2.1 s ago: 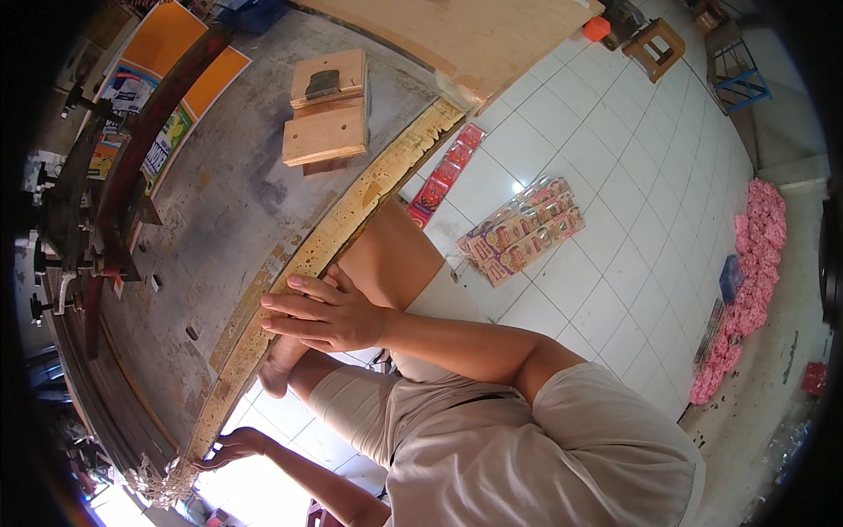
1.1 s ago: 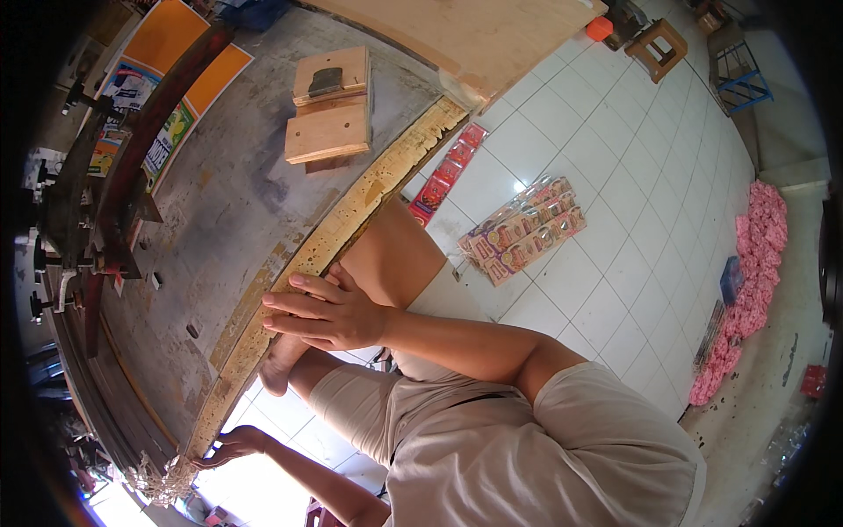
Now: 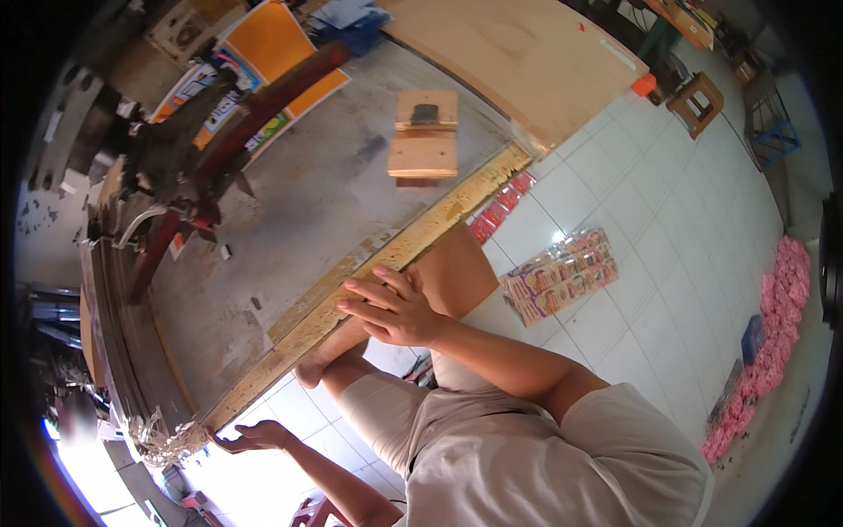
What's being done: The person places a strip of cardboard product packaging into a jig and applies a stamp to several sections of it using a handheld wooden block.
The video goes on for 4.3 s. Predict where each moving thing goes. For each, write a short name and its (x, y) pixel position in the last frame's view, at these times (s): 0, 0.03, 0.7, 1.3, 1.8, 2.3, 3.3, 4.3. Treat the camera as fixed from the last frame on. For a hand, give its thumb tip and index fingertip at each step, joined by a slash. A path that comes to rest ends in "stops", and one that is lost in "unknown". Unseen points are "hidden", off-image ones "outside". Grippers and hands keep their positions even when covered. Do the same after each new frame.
long printed cardboard packaging strip: hidden hidden (89, 374) (89, 374) (89, 374) (91, 358) (202, 380) (403, 302)
left hand: (238, 433)/(217, 438) (238, 436)/(218, 438) (148, 421)/(128, 417) (138, 413)/(128, 408) (105, 405)/(98, 405) (131, 400)/(126, 396) (394, 452)/(369, 443) (282, 311)/(264, 291)
right hand: (363, 327)/(341, 313) (365, 326)/(343, 312) (393, 294)/(383, 281) (391, 294)/(382, 277) (392, 293)/(382, 275) (392, 296)/(381, 275) (276, 402)/(255, 364) (484, 374)/(464, 299)

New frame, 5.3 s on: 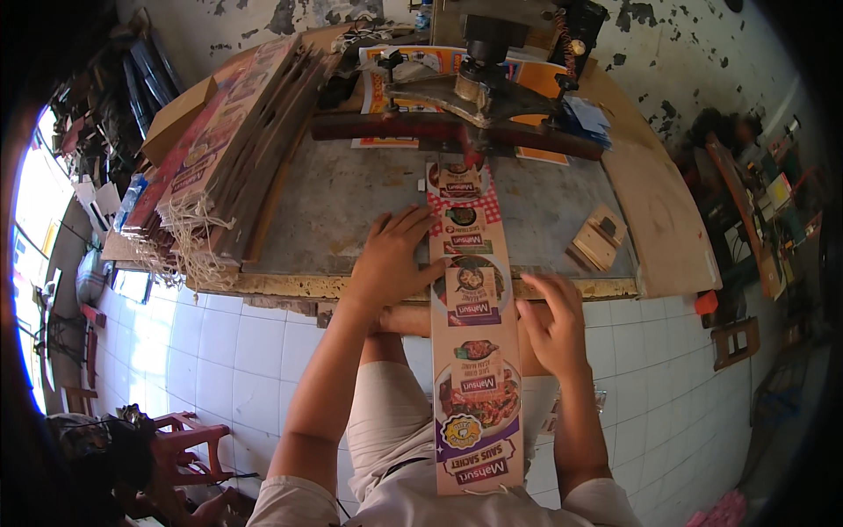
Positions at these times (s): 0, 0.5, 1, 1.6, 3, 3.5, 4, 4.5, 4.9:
right hand: (521, 301)/(528, 275) (487, 256)/(489, 224) (487, 260)/(490, 225) (487, 261)/(489, 226) (487, 259)/(489, 225) (487, 259)/(488, 224) (487, 260)/(488, 224) (486, 259)/(495, 224) (487, 258)/(498, 219)

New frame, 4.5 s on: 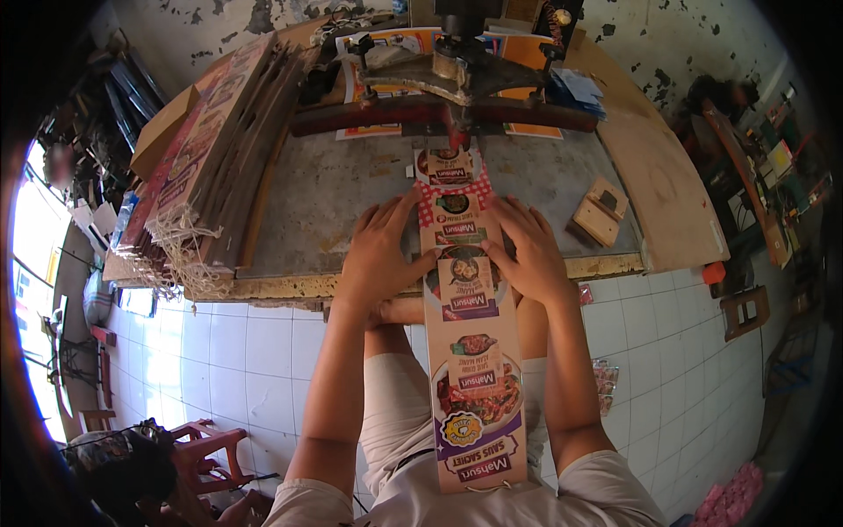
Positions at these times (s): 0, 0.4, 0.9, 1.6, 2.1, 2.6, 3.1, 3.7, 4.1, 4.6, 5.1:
left hand: (430, 253)/(416, 188) (429, 254)/(421, 209) stops

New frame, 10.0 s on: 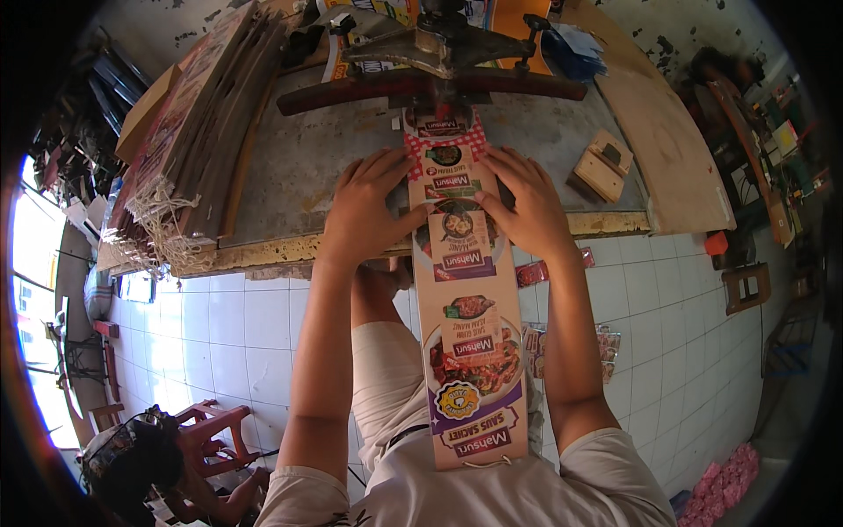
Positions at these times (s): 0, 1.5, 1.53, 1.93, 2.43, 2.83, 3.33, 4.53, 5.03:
wooden stamp block with metal die: (602, 166) (525, 188) (510, 199) (472, 224) stops
small piece of clear tape: hidden hidden hidden hidden hidden hidden (610, 161) (419, 190) (420, 202)
left hand: (420, 208)/(409, 160) (422, 207)/(410, 159) (422, 208)/(410, 160) (420, 209)/(409, 163) (420, 208)/(411, 164) (420, 208)/(410, 162) (421, 208)/(411, 163) (428, 197)/(418, 195) (416, 214)/(404, 219)
right hand: (480, 195)/(487, 158) (527, 245)/(530, 216) (517, 254)/(518, 224) (509, 259)/(510, 222) (589, 207)/(590, 183) (581, 214)/(581, 186) (616, 178)/(616, 172) (486, 219)/(478, 172) (489, 221)/(487, 172)

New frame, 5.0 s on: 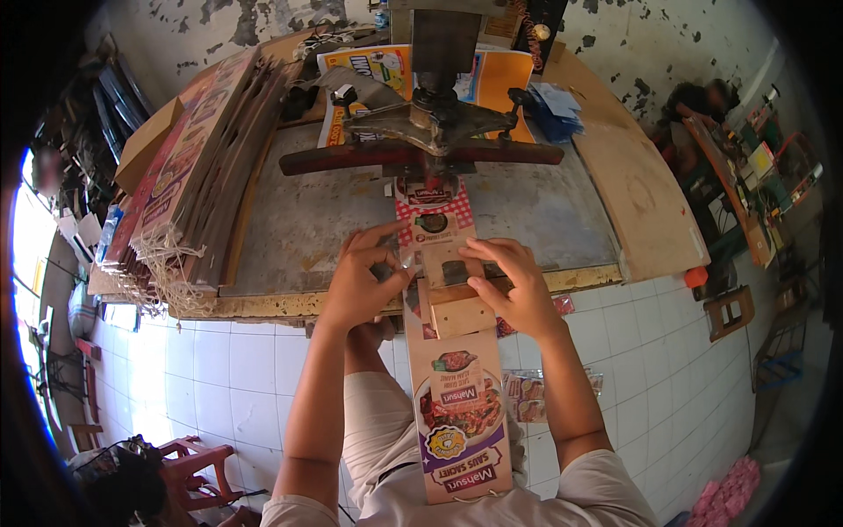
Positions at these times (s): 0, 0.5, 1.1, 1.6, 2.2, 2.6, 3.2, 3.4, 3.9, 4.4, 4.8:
wooden stamp block with metal die: (458, 286) (453, 278) (453, 279) (452, 278) (451, 278) (483, 260) (457, 269) (449, 262) (439, 206) (434, 199) (431, 202)
small piece of clear tape: (408, 263) (405, 261) (399, 259) (396, 251) hidden hidden hidden hidden hidden hidden hidden
left hand: (405, 275)/(394, 279) (403, 269)/(392, 273) (397, 267)/(388, 272) (390, 256)/(382, 264) (379, 247)/(381, 225) (400, 267)/(392, 226) (402, 279)/(399, 226) stops
right hand: (471, 282)/(469, 239) (469, 275)/(467, 243) (468, 275)/(472, 237) (469, 275)/(474, 238) (450, 331)/(450, 298) (479, 322)/(486, 284) (467, 322)/(463, 290) (461, 314)/(457, 284) (443, 245)/(440, 220) (436, 231)/(433, 207) (439, 230)/(439, 209)

